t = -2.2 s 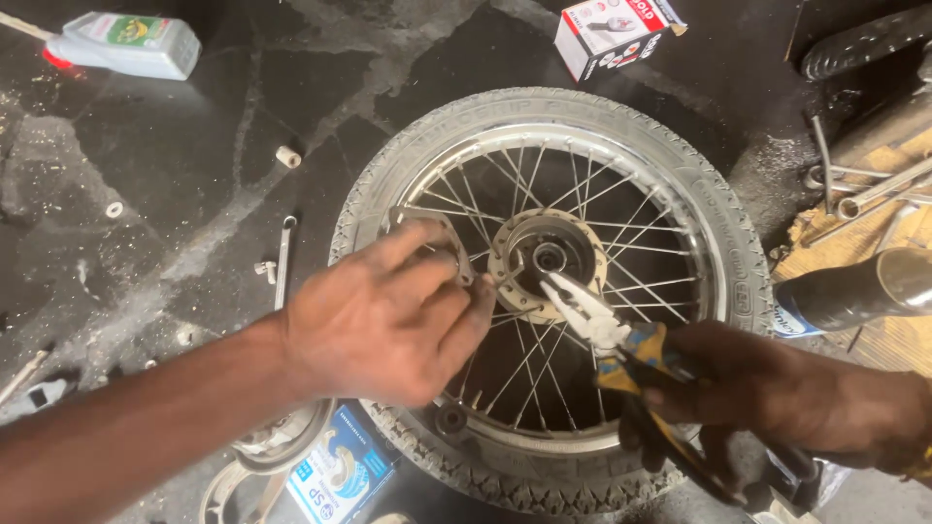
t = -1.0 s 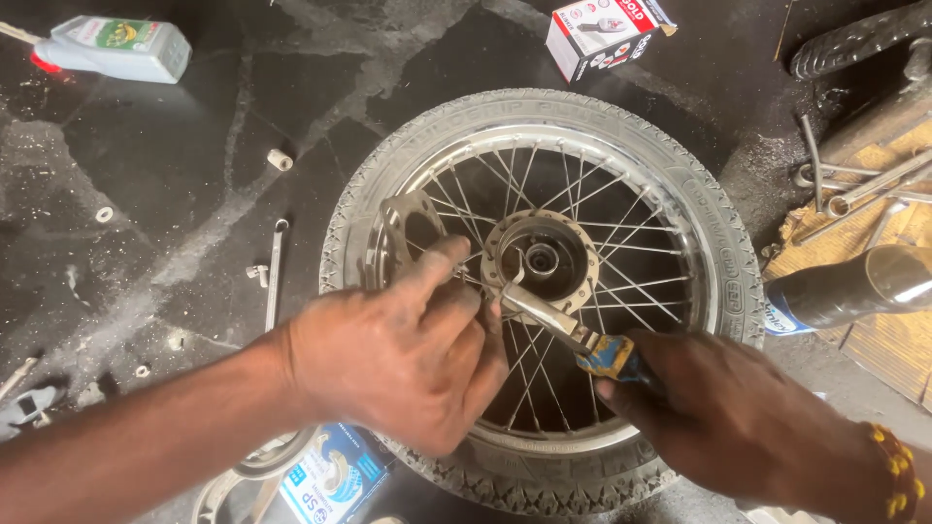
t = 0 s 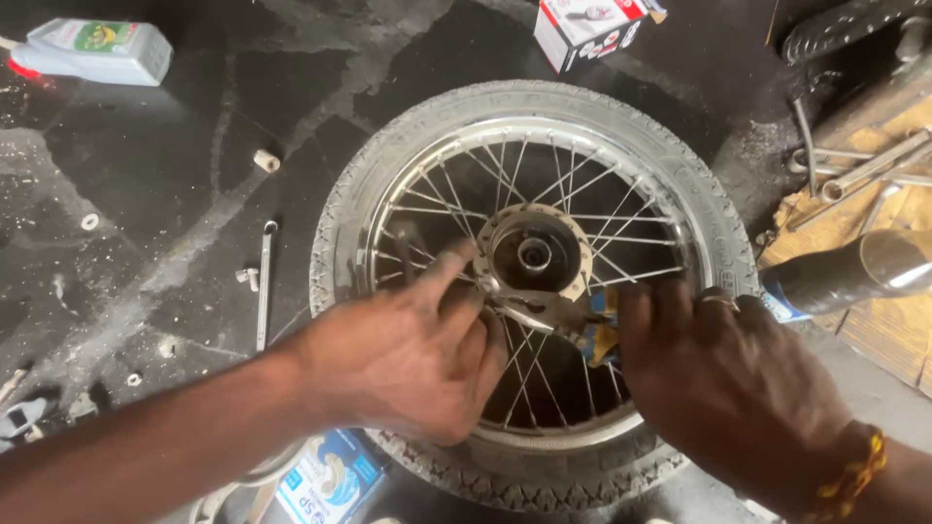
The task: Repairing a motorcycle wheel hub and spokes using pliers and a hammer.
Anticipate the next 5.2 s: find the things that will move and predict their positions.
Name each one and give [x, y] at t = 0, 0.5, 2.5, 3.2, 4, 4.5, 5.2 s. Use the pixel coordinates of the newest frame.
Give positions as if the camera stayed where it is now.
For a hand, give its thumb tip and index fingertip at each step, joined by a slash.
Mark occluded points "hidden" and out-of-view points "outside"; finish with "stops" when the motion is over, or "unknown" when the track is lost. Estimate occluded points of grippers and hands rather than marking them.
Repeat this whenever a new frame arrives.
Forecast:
pliers with yellow and blue handles: [585, 323] [575, 347] [596, 373] [598, 379] [638, 385] hidden hidden
flat metal plate with holes: [415, 259] [407, 288] [411, 246] hidden hidden hidden hidden
small thin metal strip: hidden [483, 318] [498, 291] [515, 350] hidden hidden [518, 215]
left hand: [429, 333]/[439, 331] [428, 379]/[454, 361] [468, 313]/[486, 290] [323, 480]/[317, 475] [529, 316]/[513, 326] [536, 267]/[538, 289] [512, 217]/[519, 229]
right hand: [632, 335]/[665, 310] [630, 353]/[644, 346] [653, 356]/[652, 337] [647, 380]/[625, 374] [679, 403]/[653, 382] [674, 347]/[658, 333] [535, 221]/[529, 223]

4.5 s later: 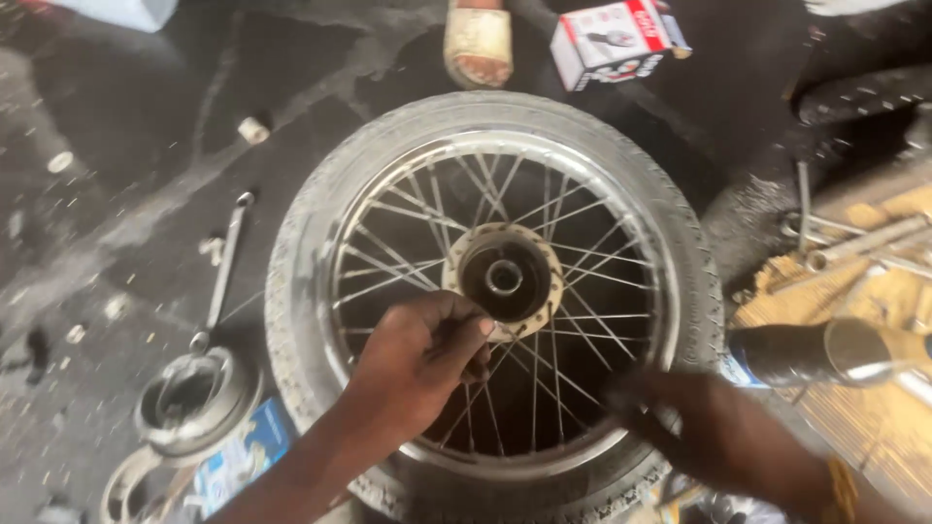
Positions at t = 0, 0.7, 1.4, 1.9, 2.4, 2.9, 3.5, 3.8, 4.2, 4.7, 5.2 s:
small round metal bushing: [380, 443] [380, 443] [380, 443] [456, 359] hidden hidden hidden hidden hidden hidden hidden
small thin metal strip: hidden [488, 257] hidden hidden hidden hidden [449, 291] [443, 273] [445, 272] [448, 279] [455, 283]
left hand: [491, 327]/[490, 349] [482, 259]/[487, 272] [421, 253]/[428, 257] [426, 267]/[430, 276] [444, 283]/[446, 295] [444, 280]/[448, 290] [438, 291]/[439, 284] [432, 281]/[436, 290] [442, 285]/[449, 283] [441, 295]/[452, 285] [441, 283]/[452, 279]
right hand: [623, 427]/[610, 407] [504, 267]/[499, 268] [430, 394]/[407, 373] [440, 350]/[440, 337] [518, 252]/[516, 233] [482, 277]/[476, 283] [456, 290]/[453, 292] [463, 279]/[451, 269] [454, 284]/[451, 269] [458, 286]/[455, 274] [460, 279]/[457, 272]

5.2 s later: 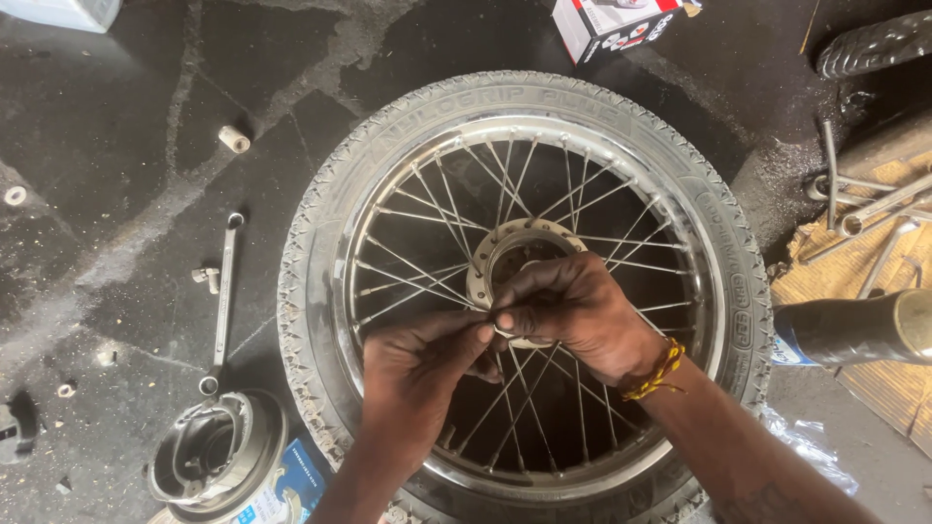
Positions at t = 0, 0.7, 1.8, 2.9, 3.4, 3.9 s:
left hand: [485, 334]/[497, 325] [489, 314]/[496, 317] [518, 262]/[510, 260] [512, 269]/[504, 248] [509, 275]/[501, 246] [505, 274]/[502, 253]
right hand: [507, 325]/[501, 315] [525, 316]/[522, 314] [554, 269]/[555, 250] [532, 290]/[533, 252] [529, 286]/[525, 258] [537, 276]/[525, 256]

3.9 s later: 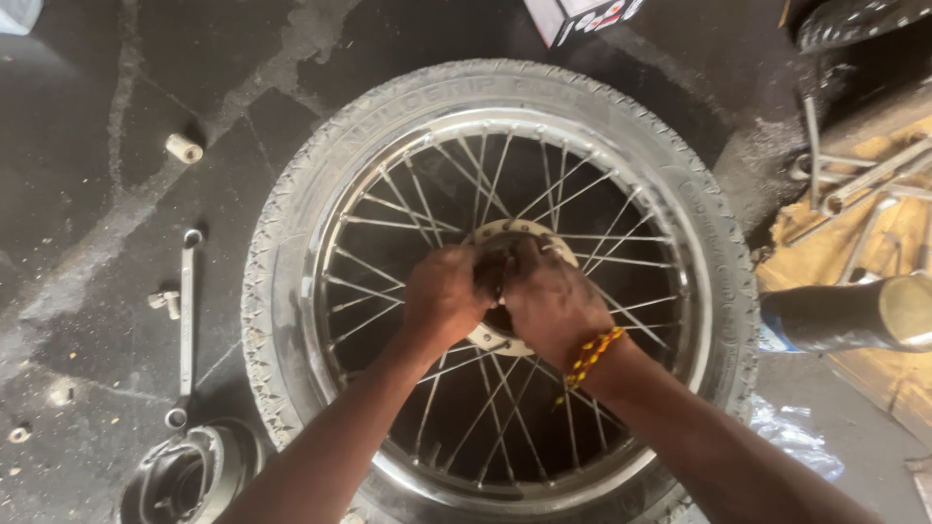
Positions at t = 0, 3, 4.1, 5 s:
steel-headed hammer: hidden hidden [580, 217] [556, 238]
left hand: [489, 286]/[484, 264] [531, 289]/[496, 277] [527, 288]/[484, 254] [520, 295]/[484, 263]
right hand: [523, 287]/[510, 267] [840, 494]/[770, 464] [561, 258]/[559, 240] [547, 272]/[556, 287]

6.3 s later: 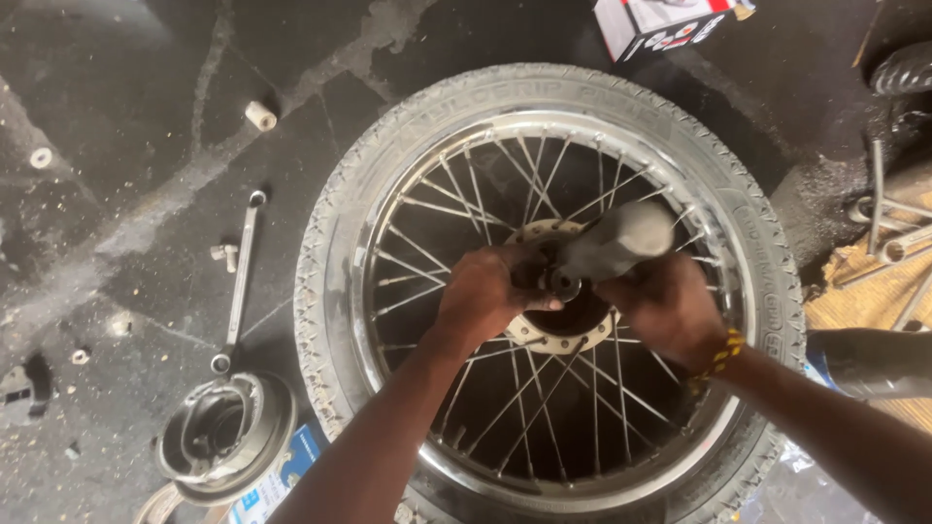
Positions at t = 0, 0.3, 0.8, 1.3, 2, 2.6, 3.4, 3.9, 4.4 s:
steel-headed hammer: [617, 243] [603, 264] [607, 262] [623, 245] [587, 252] [572, 248] [615, 212] [586, 230] [581, 244]
left hand: [562, 313]/[547, 254] [559, 326]/[540, 277] [555, 326]/[540, 268] [551, 326]/[539, 276] [553, 326]/[537, 276] [548, 329]/[538, 276] [549, 321]/[536, 258] [548, 319]/[537, 269] [550, 328]/[539, 268]
right hand: [600, 283]/[598, 263] [587, 293]/[582, 278] [595, 283]/[595, 265] [599, 273]/[608, 235] [591, 297]/[593, 283] [586, 295]/[586, 304] [600, 258]/[588, 242] [586, 278]/[582, 267] [592, 293]/[592, 289]

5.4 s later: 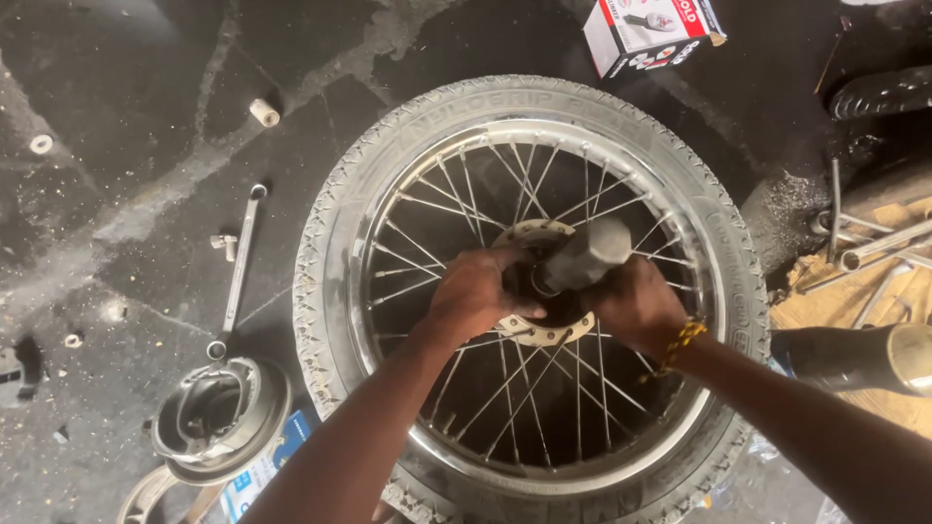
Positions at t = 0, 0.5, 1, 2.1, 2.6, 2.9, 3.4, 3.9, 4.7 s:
steel-headed hammer: [587, 255] [610, 235] [599, 216] [590, 234] [580, 253] [638, 268] [659, 360] [627, 365] [595, 244]
left hand: [541, 319]/[529, 263] [545, 320]/[533, 261] [542, 316]/[536, 260] [545, 319]/[534, 266] [546, 323]/[533, 263] [550, 318]/[530, 264] [573, 313]/[564, 297] [572, 337]/[561, 278] [495, 345]/[482, 316]
right hand: [588, 286]/[599, 275] [585, 274]/[597, 250] [595, 260]/[598, 257] [605, 273]/[600, 274] [588, 299]/[582, 296] [642, 309]/[625, 320] [664, 386]/[663, 406] [656, 395]/[663, 416] [594, 293]/[600, 288]

